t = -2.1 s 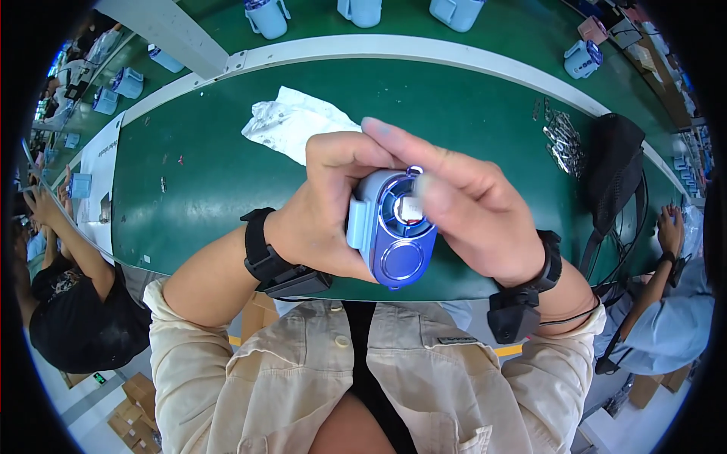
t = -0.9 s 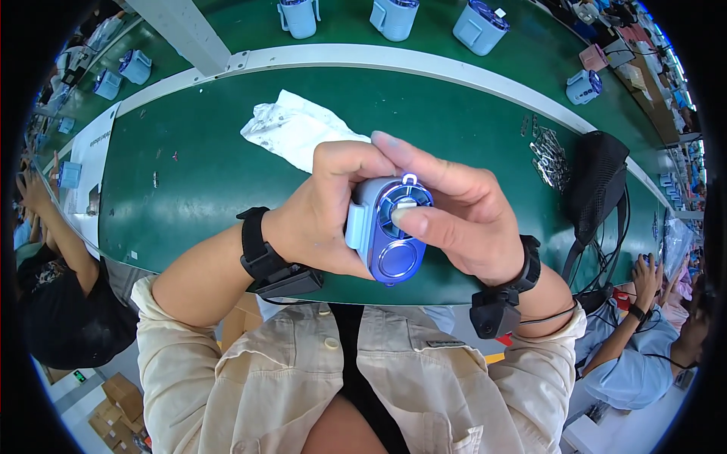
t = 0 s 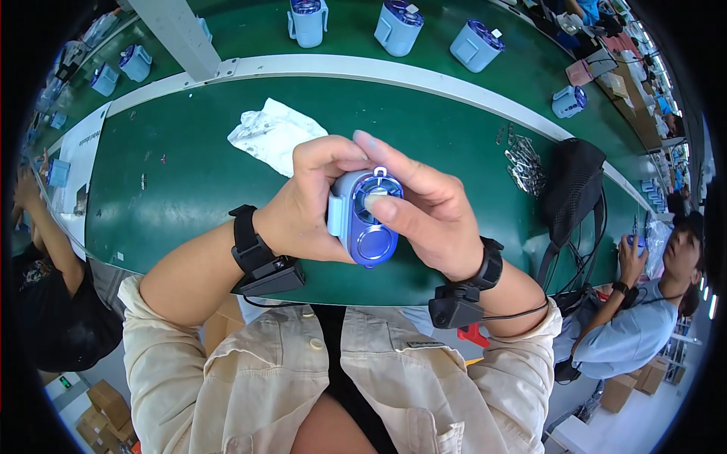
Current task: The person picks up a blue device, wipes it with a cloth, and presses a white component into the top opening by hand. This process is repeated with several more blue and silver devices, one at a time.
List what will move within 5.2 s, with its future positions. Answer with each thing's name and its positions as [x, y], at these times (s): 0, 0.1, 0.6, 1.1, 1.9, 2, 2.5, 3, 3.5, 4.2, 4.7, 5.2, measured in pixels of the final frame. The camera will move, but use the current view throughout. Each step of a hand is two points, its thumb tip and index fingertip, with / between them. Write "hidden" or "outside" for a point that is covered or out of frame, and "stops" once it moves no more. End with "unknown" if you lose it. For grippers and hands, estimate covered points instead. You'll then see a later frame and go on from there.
light blue device with purple top: [365, 216] [371, 215] [359, 218] [358, 218] [560, 99] stops
light blue device with purple top: [477, 45] [477, 45] [477, 45] [477, 45] [477, 45] [477, 45] [490, 44] hidden [162, 414] [158, 371] [301, 189] [357, 212]
left hand: [379, 248]/[358, 157] [378, 243]/[359, 156] [381, 240]/[359, 145] [373, 242]/[345, 128] [397, 218]/[380, 117] [392, 217]/[379, 117] [395, 209]/[388, 113] [398, 212]/[376, 89] [385, 278]/[400, 105] [391, 234]/[392, 124] [380, 204]/[369, 120] [364, 247]/[374, 168]
right hand: [378, 206]/[358, 137] [369, 208]/[360, 135] [413, 186]/[364, 136] [342, 254]/[372, 127] [553, 71]/[559, 70] [547, 66]/[555, 63] [524, 68]/[538, 45] [538, 104]/[545, 50] [396, 230]/[364, 161] [385, 214]/[381, 129] [445, 146]/[440, 124] [398, 202]/[396, 172]

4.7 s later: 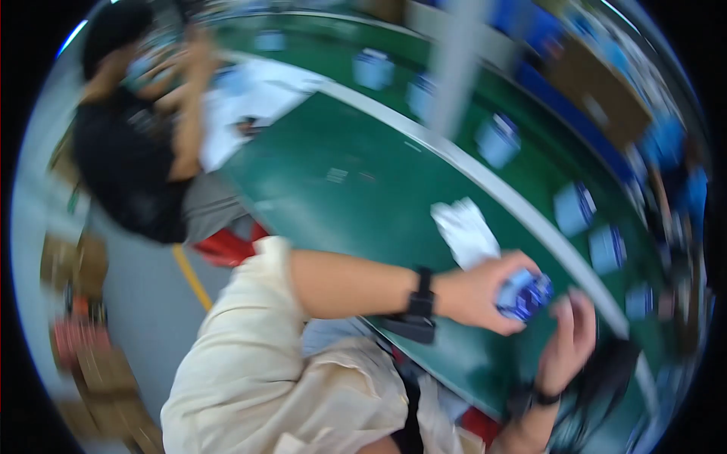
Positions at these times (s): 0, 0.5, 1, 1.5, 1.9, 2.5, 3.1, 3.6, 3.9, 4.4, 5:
light blue device with purple top: [523, 295] [505, 323] [508, 317] [508, 317] [507, 312] [503, 317] [494, 334] [493, 331] [482, 308] [467, 294] [477, 287]
left hand: [513, 326]/[536, 269] [487, 348]/[528, 302] [491, 332]/[533, 289] [487, 340]/[533, 289] [490, 335]/[532, 285] [489, 344]/[531, 294] [473, 365]/[526, 322] [475, 362]/[524, 318] [470, 342]/[509, 300] [460, 327]/[496, 289] [469, 321]/[500, 274]
right hand: [563, 308]/[566, 292] [535, 328]/[547, 311] [528, 326]/[538, 309] [536, 319]/[540, 303] [530, 321]/[543, 300] [535, 329]/[547, 306] [530, 348]/[537, 330] [519, 349]/[534, 328] [507, 345]/[529, 319] [582, 365]/[605, 351] [587, 335]/[601, 325]

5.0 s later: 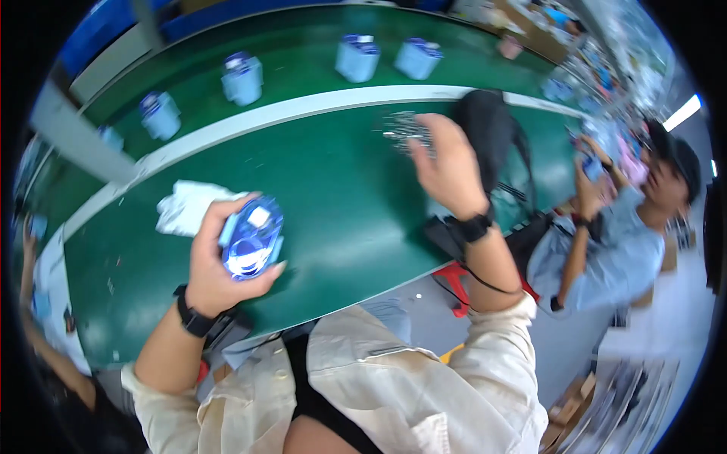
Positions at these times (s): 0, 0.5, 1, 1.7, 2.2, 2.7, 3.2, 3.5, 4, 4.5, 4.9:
light blue device with purple top: [251, 237] [246, 250] [257, 246] [258, 257] [253, 243] [329, 62] [354, 59] stops
light blue device with purple top: [418, 58] [418, 58] [418, 58] [418, 58] [418, 58] [418, 58] [418, 58] hidden hidden hidden [102, 247]
light blue device with purple top: [357, 58] [357, 58] [357, 58] [357, 58] [357, 58] [357, 58] [357, 58] [357, 58] [357, 58] [425, 44] [127, 288]
left hand: [273, 270]/[248, 209] [289, 264]/[239, 204] [292, 265]/[250, 203] [290, 261]/[246, 217] [289, 261]/[239, 211] [284, 255]/[207, 179] [276, 253]/[211, 183] [279, 246]/[220, 178] [298, 225]/[245, 162] [322, 252]/[299, 187] [312, 275]/[308, 226]
right hand: [415, 144]/[420, 121] [262, 223]/[238, 191] [269, 223]/[242, 191] [263, 253]/[230, 209] [254, 232]/[228, 200] [339, 38]/[325, 39] [390, 40]/[411, 33] [403, 67]/[424, 49] [462, 66]/[466, 64] [445, 51]/[456, 30] [141, 300]/[127, 257]

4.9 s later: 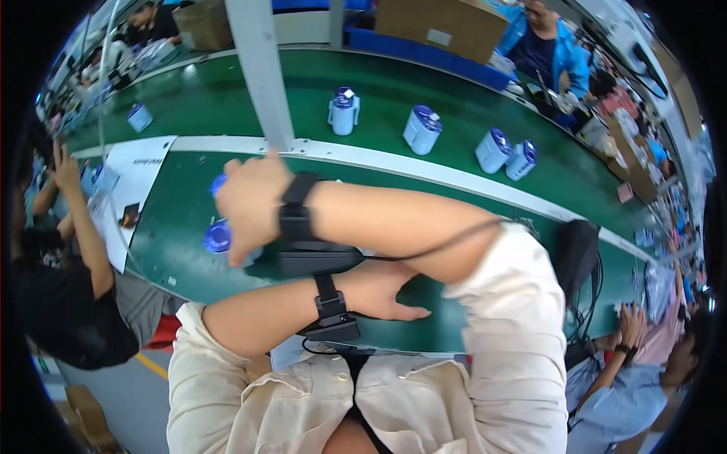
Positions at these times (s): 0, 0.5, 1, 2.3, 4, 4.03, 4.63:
light blue device with purple top: [227, 239] [213, 231] stops
light blue device with purple top: [493, 150] [493, 150] [494, 150] [407, 272] stops
left hand: [420, 318]/[430, 276] [407, 306]/[422, 266] [400, 295]/[413, 253] [409, 280]/[421, 230] [410, 280]/[414, 230] [409, 283]/[414, 233] [403, 285]/[400, 240]
right hand: [243, 260]/[246, 214] [266, 178]/[268, 130] [486, 150]/[498, 138] [438, 268]/[440, 256] [446, 247]/[439, 220] [438, 249]/[429, 223] [428, 250]/[397, 230]

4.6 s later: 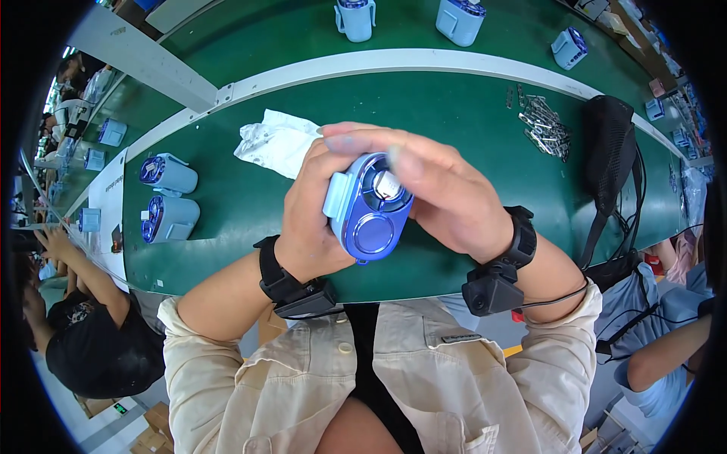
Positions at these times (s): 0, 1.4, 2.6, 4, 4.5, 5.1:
light blue device with purple top: [368, 205] [226, 97] [239, 207] [271, 184] [261, 179] [240, 185]
left hand: [388, 217]/[360, 159] [329, 128]/[209, 88] [376, 238]/[317, 89] [370, 228]/[333, 93] [368, 221]/[332, 96] [371, 226]/[318, 93]
right hand: [386, 169]/[336, 148] [248, 44]/[242, 64] [382, 179]/[355, 141] [379, 149]/[350, 106] [358, 171]/[330, 122] [376, 157]/[341, 132]

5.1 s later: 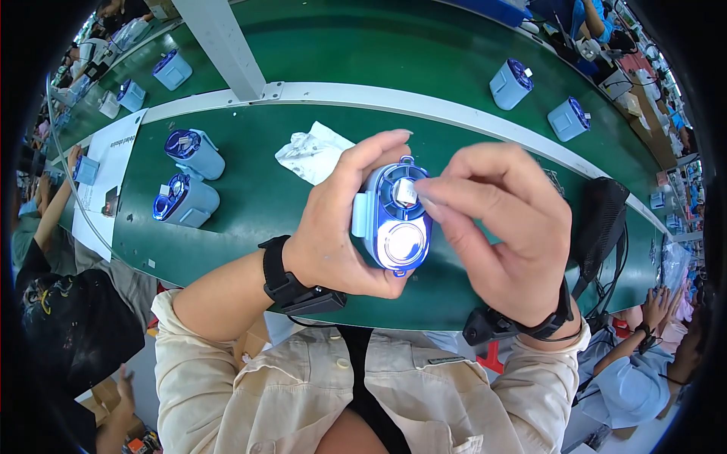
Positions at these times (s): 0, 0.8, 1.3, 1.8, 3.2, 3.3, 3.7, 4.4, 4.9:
light blue device with purple top: [393, 216] [386, 209] [348, 50] [348, 40] [298, 103] [298, 103] hidden hidden hidden
light blue device with purple top: [511, 84] [511, 84] [518, 88] [475, 147] [214, 218] stops
light blue device with purple top: [569, 118] [569, 118] [569, 118] [569, 118] [304, 410] [281, 437] [324, 392] [341, 422] [346, 416]
left hand: [404, 260]/[400, 133] [411, 246]/[401, 136] [376, 54]/[341, 32] [369, 43]/[319, 19] [340, 394]/[304, 274] [358, 398]/[345, 274] [365, 346]/[332, 293] [379, 383]/[364, 327] [375, 369]/[356, 330]
right hand: [440, 207]/[427, 181] [531, 80]/[570, 56] [504, 99]/[543, 66] [466, 185]/[486, 111] [413, 355]/[374, 305] [377, 380]/[338, 337] [391, 372]/[391, 341] [389, 373]/[391, 361] [390, 359]/[395, 353]

